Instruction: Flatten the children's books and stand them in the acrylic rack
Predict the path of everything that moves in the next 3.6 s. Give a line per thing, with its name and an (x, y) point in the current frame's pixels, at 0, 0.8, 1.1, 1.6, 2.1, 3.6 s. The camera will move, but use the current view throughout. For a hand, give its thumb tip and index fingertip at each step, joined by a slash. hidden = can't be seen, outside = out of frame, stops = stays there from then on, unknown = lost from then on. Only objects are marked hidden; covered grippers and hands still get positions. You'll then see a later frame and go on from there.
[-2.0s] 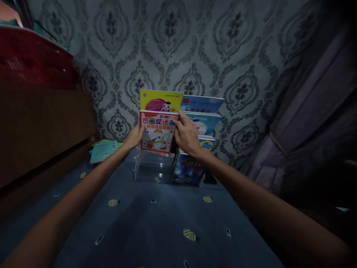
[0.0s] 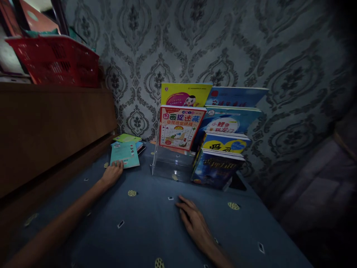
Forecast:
teal paperback book: (124, 155) (124, 181) (127, 191) (137, 212) (162, 226) (186, 221)
left hand: (116, 168)/(123, 163) (109, 201)/(120, 193) (113, 214)/(124, 205) (120, 248)/(132, 232) outside/(158, 247) (171, 194)/(174, 188)
right hand: (181, 210)/(175, 204) (180, 211)/(173, 205) (180, 212)/(173, 206) (180, 211)/(172, 206) (184, 207)/(178, 198) (180, 202)/(174, 192)

